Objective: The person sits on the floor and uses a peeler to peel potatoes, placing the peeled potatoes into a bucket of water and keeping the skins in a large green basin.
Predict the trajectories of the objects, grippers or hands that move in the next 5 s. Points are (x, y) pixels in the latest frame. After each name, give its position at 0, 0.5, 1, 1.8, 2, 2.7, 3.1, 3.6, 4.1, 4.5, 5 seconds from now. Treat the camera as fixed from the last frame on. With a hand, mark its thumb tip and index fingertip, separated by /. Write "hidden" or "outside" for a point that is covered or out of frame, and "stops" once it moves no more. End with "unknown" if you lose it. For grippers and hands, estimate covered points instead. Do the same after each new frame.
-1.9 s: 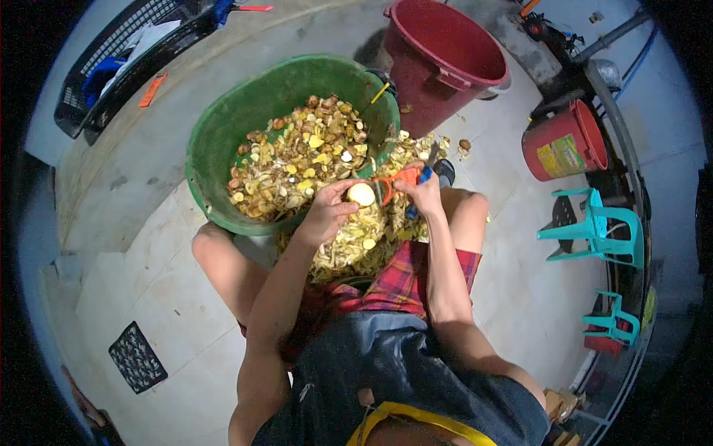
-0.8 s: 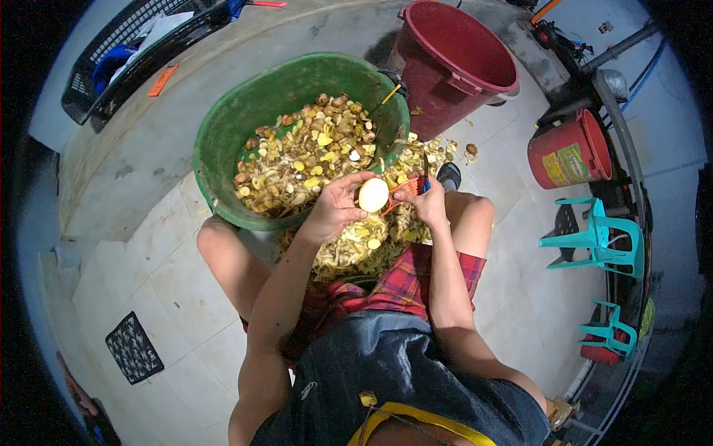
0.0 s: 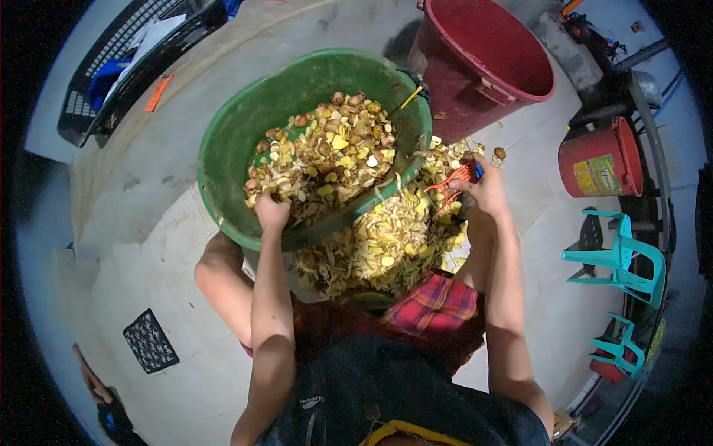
orange peeler: (450, 185) (442, 175) (448, 183) (432, 185) (436, 179) (409, 210) (424, 203) (419, 204) (426, 200) (416, 203) (410, 213)
blue-handled knife: (475, 168) (457, 160) (463, 169) (444, 170) (452, 165) (439, 196) (462, 195) (461, 195) (465, 193) (451, 191) (447, 197)
potato: hidden hidden hidden hidden (372, 147) (384, 226) (374, 231) (367, 229) (374, 225) stops
left hand: (288, 201)/(276, 190) (375, 156)/(372, 146) (382, 140)/(380, 135) (380, 144)/(381, 138) (380, 146)/(382, 140) (386, 245)/(391, 211) (375, 248)/(383, 207) (368, 245)/(373, 208) (374, 240)/(379, 205) (370, 236)/(375, 204) (370, 245)/(373, 206)
right hand: (450, 185)/(464, 162) (445, 175)/(455, 159) (451, 181)/(463, 169) (435, 181)/(444, 168) (437, 181)/(448, 164) (403, 219)/(420, 191) (420, 213)/(440, 186) (413, 209)/(435, 189) (420, 208)/(441, 187) (407, 211)/(431, 188) (401, 221)/(424, 195)

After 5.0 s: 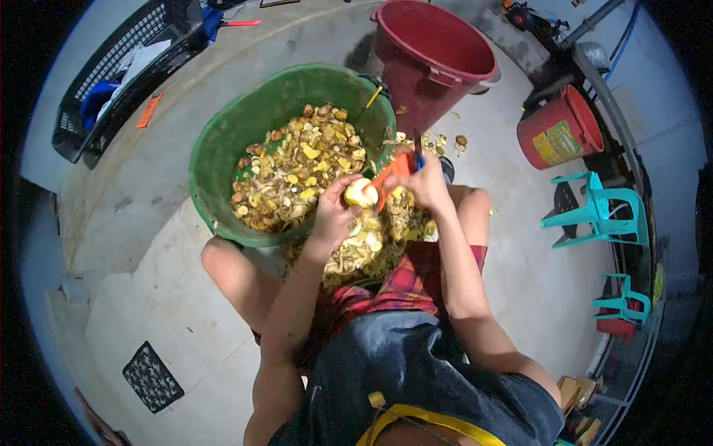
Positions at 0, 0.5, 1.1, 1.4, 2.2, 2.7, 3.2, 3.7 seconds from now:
orange peeler: (390, 177) (387, 180) (405, 166) (403, 167) (403, 165) (395, 173) (386, 180) (390, 177)
blue-handled knife: (419, 158) (420, 160) (434, 149) (434, 153) (436, 148) (422, 154) (417, 159) (423, 158)
left hand: (361, 205)/(358, 177) (357, 203)/(358, 181) (357, 210)/(364, 182) (362, 212)/(368, 182) (365, 218)/(368, 184) (368, 218)/(367, 182) (360, 207)/(360, 176) (359, 204)/(358, 174)
right hand: (384, 184)/(400, 162) (385, 185)/(399, 161) (397, 169)/(409, 147) (398, 173)/(411, 154) (398, 174)/(410, 150) (390, 181)/(401, 154) stops

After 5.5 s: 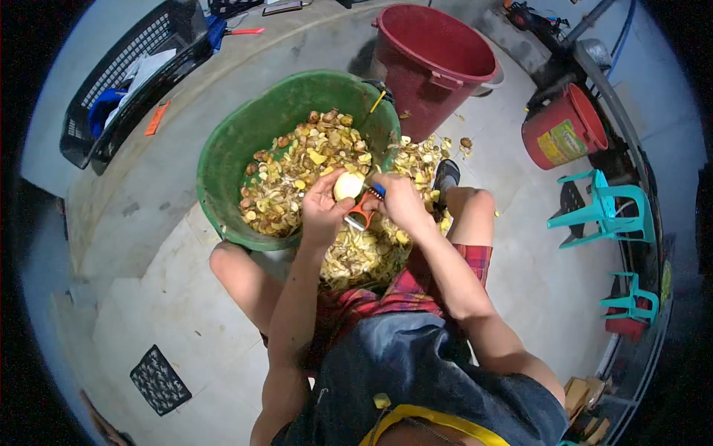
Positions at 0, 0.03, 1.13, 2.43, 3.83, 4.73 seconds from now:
orange peeler: (362, 211) (371, 207) (374, 217) (372, 215) (419, 180) (410, 179)
blue-handled knife: (375, 188) (379, 183) (386, 200) (385, 194) (436, 171) (425, 174)
left hand: (351, 199)/(341, 170) (352, 200)/(342, 171) (346, 194)/(340, 168) (330, 184)/(344, 177) (325, 138)/(322, 131) (352, 134)/(342, 120)
right hand: (368, 207)/(370, 179) (372, 207)/(375, 181) (376, 219)/(383, 193) (377, 217)/(385, 194) (420, 181)/(429, 171) (414, 181)/(421, 173)

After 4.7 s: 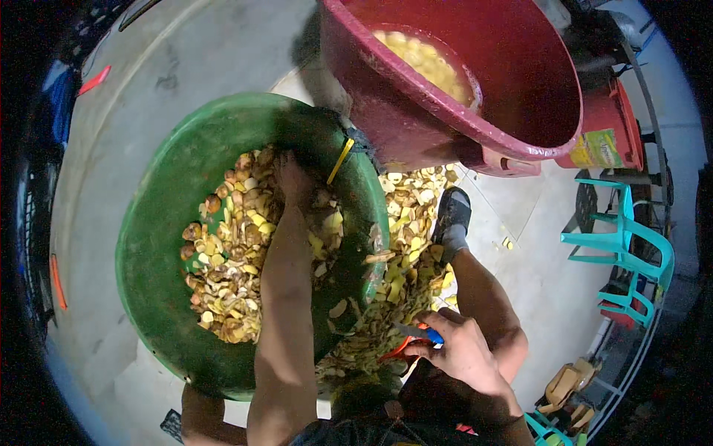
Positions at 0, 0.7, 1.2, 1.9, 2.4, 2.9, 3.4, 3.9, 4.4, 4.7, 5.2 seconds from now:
orange peeler: (403, 347) (405, 335) (383, 366) (383, 385) (394, 384) (404, 389) (401, 389) (394, 388) (398, 385) (395, 399) (395, 400)
blue-handled knife: (428, 333) (426, 317) (421, 355) (426, 376) (444, 376) (451, 381) (451, 381) (448, 380) (453, 376) (452, 392) (449, 392)
potato: hidden (294, 230) (352, 387) (351, 416) (347, 422) (349, 425) (344, 424) (343, 424) (346, 422) (347, 429) (346, 429)
left hand: (308, 165)/(289, 146) (307, 244)/(290, 214) (355, 398)/(351, 371) (355, 424)/(347, 405) (349, 433)/(339, 411) (351, 434)/(348, 414) (347, 435)/(345, 411) (346, 434)/(343, 413) (346, 435)/(345, 406) (349, 442)/(344, 413) (352, 439)/(345, 418)
right hand: (410, 354)/(422, 327) (402, 346)/(416, 315) (377, 378)/(392, 346) (378, 395)/(396, 364) (387, 394)/(408, 368) (394, 398)/(416, 372) (387, 401)/(408, 372) (383, 401)/(406, 371) (384, 398)/(407, 367) (383, 410)/(406, 383) (383, 411)/(408, 384)

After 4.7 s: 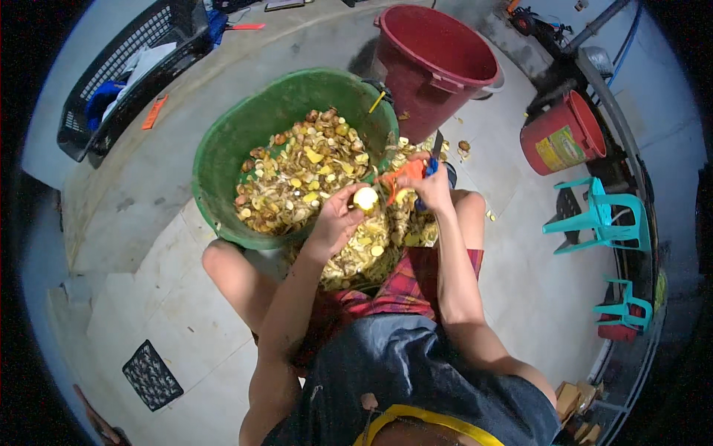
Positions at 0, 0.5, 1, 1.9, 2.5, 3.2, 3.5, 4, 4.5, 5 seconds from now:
orange peeler: (400, 176) (400, 175) (401, 173) (401, 176) (372, 218) (394, 175) (394, 175) (346, 220) (374, 214) (419, 179)
blue-handled knife: (433, 163) (432, 161) (432, 160) (437, 167) (384, 197) (428, 160) (429, 164) (350, 200) (385, 190) (437, 164)
potato: (365, 201) (364, 202) (363, 197) (359, 189) (349, 192) (358, 205) (351, 194) (332, 183) (326, 182) (354, 143)
left hand: (365, 210)/(366, 187) (367, 215)/(366, 189) (364, 210)/(362, 184) (348, 193)/(358, 179) (341, 193)/(347, 176) (361, 214)/(361, 191) (346, 199)/(351, 182) (328, 192)/(327, 173) (314, 189)/(330, 172) (347, 138)/(351, 138)
right hand: (392, 182)/(406, 163) (393, 182)/(408, 161) (392, 183)/(406, 164) (399, 177)/(414, 161) (372, 215)/(378, 189) (395, 171)/(402, 161) (397, 173)/(405, 161) (358, 207)/(357, 195) (380, 200)/(392, 191) (421, 173)/(432, 168)

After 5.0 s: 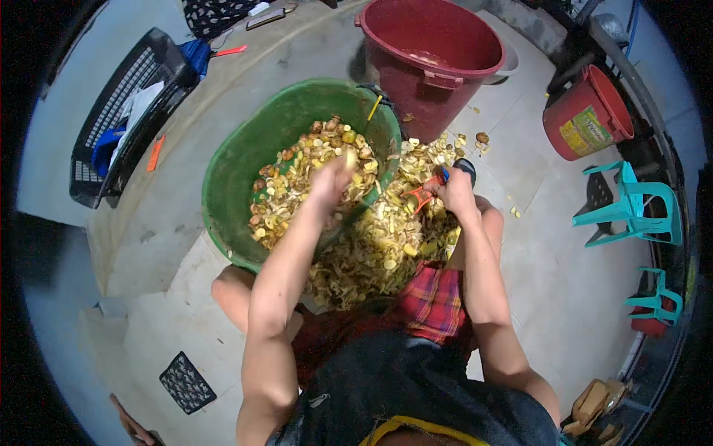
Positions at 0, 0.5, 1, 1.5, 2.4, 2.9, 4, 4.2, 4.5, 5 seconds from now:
orange peeler: (424, 193) (430, 195) (420, 204) (416, 207) (361, 221) (360, 236) (364, 237) (368, 234) (371, 260) (371, 260)
blue-handled knife: (442, 174) (444, 179) (432, 181) (425, 185) (374, 198) (379, 215) (385, 215) (383, 208) (372, 209) (364, 227)
large potato: hidden hidden hidden hidden (348, 191) (332, 210) (328, 208) (323, 210) (324, 210) (339, 241)
left hand: (341, 159)/(347, 157) (339, 149)/(336, 146) (355, 150)/(354, 140) (349, 151)/(348, 142) (352, 212)/(339, 175) (331, 223)/(322, 189) (323, 223)/(320, 194) (317, 221)/(317, 192) (297, 206)/(322, 196) (332, 266)/(341, 216)
right hand: (426, 187)/(438, 179) (439, 189)/(440, 178) (421, 188)/(429, 179) (415, 193)/(423, 185) (366, 207)/(373, 188) (367, 231)/(378, 215) (369, 230)/(380, 211) (377, 219)/(391, 200) (369, 218)/(381, 223) (342, 268)/(363, 238)

